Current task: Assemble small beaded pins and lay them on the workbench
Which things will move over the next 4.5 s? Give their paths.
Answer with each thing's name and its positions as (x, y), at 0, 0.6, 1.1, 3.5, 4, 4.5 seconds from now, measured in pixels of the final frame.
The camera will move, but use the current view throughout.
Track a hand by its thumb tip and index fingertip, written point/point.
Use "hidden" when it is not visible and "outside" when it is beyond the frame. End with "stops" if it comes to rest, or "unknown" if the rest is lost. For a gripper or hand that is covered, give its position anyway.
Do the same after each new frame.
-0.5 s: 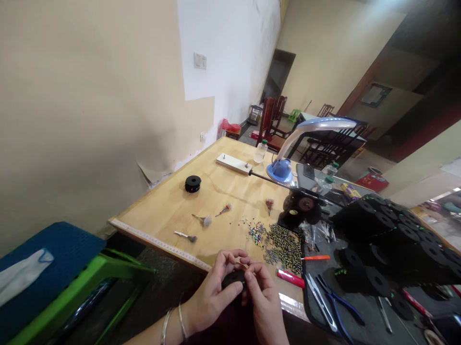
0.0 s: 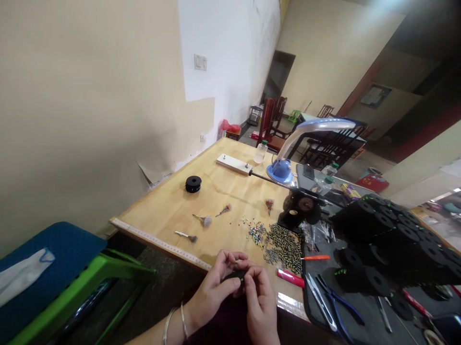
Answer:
black foam spool: (377, 281) (377, 281) (377, 281) (377, 281) (384, 295) (323, 287)
right hand: (248, 274)/(242, 279) (246, 278)/(240, 279) (249, 275)/(243, 276) (339, 286)/(329, 282) (379, 292)/(381, 284) (322, 303)/(322, 289)

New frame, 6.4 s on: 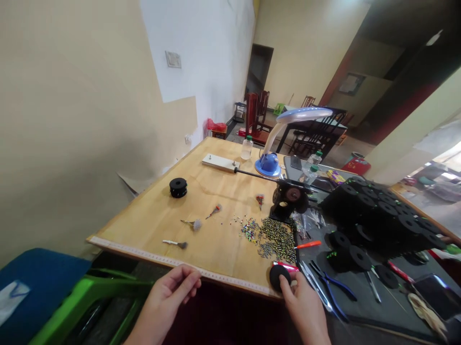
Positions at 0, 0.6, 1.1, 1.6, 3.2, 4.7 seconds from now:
black foam spool: (279, 278) (266, 280) (267, 272) stops
orange bead-threader bundle: (215, 210) (215, 210) (215, 210) (215, 210) (232, 220) (218, 310)
left hand: (202, 274)/(200, 282) (229, 287)/(224, 305) (235, 305)/(232, 320) (236, 312)/(235, 325) (231, 226)/(230, 228) (238, 309)/(231, 313)
right hand: (285, 277)/(287, 283) (259, 280)/(258, 287) (246, 279)/(243, 288) (240, 275)/(242, 283) (255, 286)/(252, 295) (235, 301)/(235, 314)

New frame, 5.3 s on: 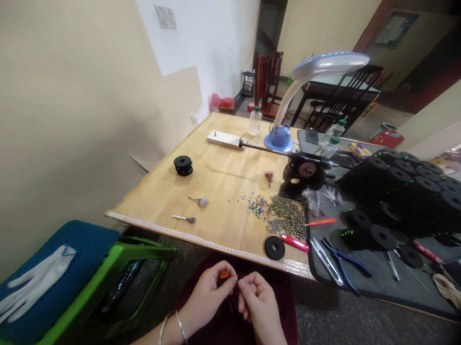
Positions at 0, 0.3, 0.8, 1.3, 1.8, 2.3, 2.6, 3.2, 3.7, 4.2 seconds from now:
orange bead-threader bundle: (225, 275) (225, 276) (226, 278) (229, 283) (228, 275) (230, 281) (232, 279) (222, 264) (203, 249) (225, 267)
left hand: (238, 277)/(235, 282) (239, 279)/(235, 284) (236, 279)/(236, 286) (238, 284)/(238, 291) (240, 274)/(236, 282) (238, 287)/(239, 292) (242, 288)/(242, 294) (231, 262)/(234, 269) (213, 247)/(218, 250) (244, 275)/(241, 282)
right hand: (240, 276)/(241, 289) (241, 276)/(242, 289) (242, 275)/(242, 287) (245, 271)/(245, 282) (253, 269)/(251, 280) (251, 269)/(250, 280) (249, 271)/(247, 282) (242, 291)/(244, 299) (249, 286)/(253, 295) (245, 291)/(247, 303)

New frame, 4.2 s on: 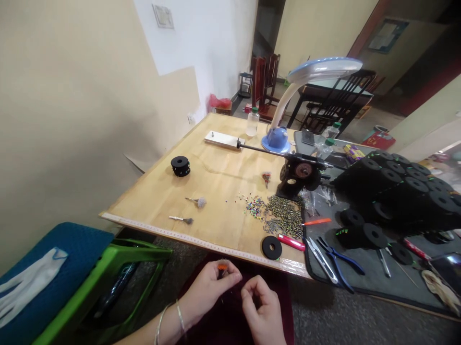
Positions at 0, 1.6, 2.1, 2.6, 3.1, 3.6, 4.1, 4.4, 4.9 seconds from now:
orange bead-threader bundle: (223, 267) (211, 223) stops
dark gray bead-threader bundle with white stem: (183, 219) hidden hidden (192, 228) (228, 287) (230, 287) (231, 286) (231, 285) (225, 279)
left hand: (241, 275)/(238, 282) (206, 214)/(213, 206) (195, 220)/(210, 212) (192, 232)/(194, 234) (238, 285)/(228, 289) (240, 286)/(228, 290) (240, 286)/(230, 292) (240, 285)/(232, 289) (235, 278)/(229, 284)

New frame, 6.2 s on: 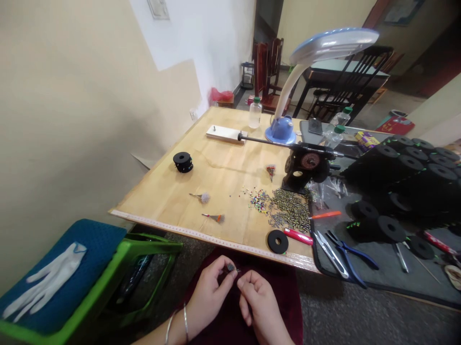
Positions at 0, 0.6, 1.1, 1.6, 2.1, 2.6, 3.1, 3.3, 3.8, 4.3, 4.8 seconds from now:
dark gray bead-threader bundle with white stem: (229, 270) (232, 276) (233, 276) (233, 276) (225, 270) (222, 263) (219, 268) (224, 269) (224, 274) (192, 232) (188, 208)
left hand: (236, 270)/(235, 276) (237, 276)/(238, 284) (239, 278)/(239, 284) (237, 278)/(237, 285) (239, 273)/(239, 276) (230, 263)/(235, 268) (231, 272)/(235, 272) (240, 273)/(238, 280) (239, 272)/(238, 285) (204, 232)/(206, 229) (192, 211)/(191, 200)
right hand: (239, 273)/(241, 289) (241, 271)/(241, 279) (247, 266)/(246, 276) (246, 266)/(246, 275) (241, 272)/(242, 277) (244, 296)/(245, 298) (243, 278)/(247, 289) (240, 282)/(244, 292) (243, 273)/(240, 258) (241, 269)/(247, 278) (257, 267)/(256, 274)

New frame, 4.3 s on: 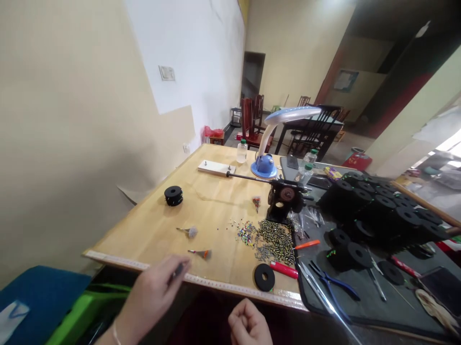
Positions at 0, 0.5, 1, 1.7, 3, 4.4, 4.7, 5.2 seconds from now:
dark gray bead-threader bundle with white stem: (177, 270) (174, 244) stops
tiny metal swivel pin: hidden hidden (257, 254) (241, 298) (228, 311) (227, 317) (227, 317) (226, 320)
left hand: (189, 269)/(191, 267) (178, 247)/(178, 235) (252, 258)/(257, 260) (240, 298)/(239, 299) (232, 310)/(224, 310) (228, 315)/(228, 313) (224, 323)/(230, 312) (229, 312)/(224, 321)
right hand: (226, 312)/(233, 325) (242, 307)/(242, 319) (248, 312)/(247, 325) (245, 312)/(243, 326) (227, 316)/(225, 337) (227, 313)/(228, 330) (228, 311)/(229, 326) (227, 325)/(226, 339)

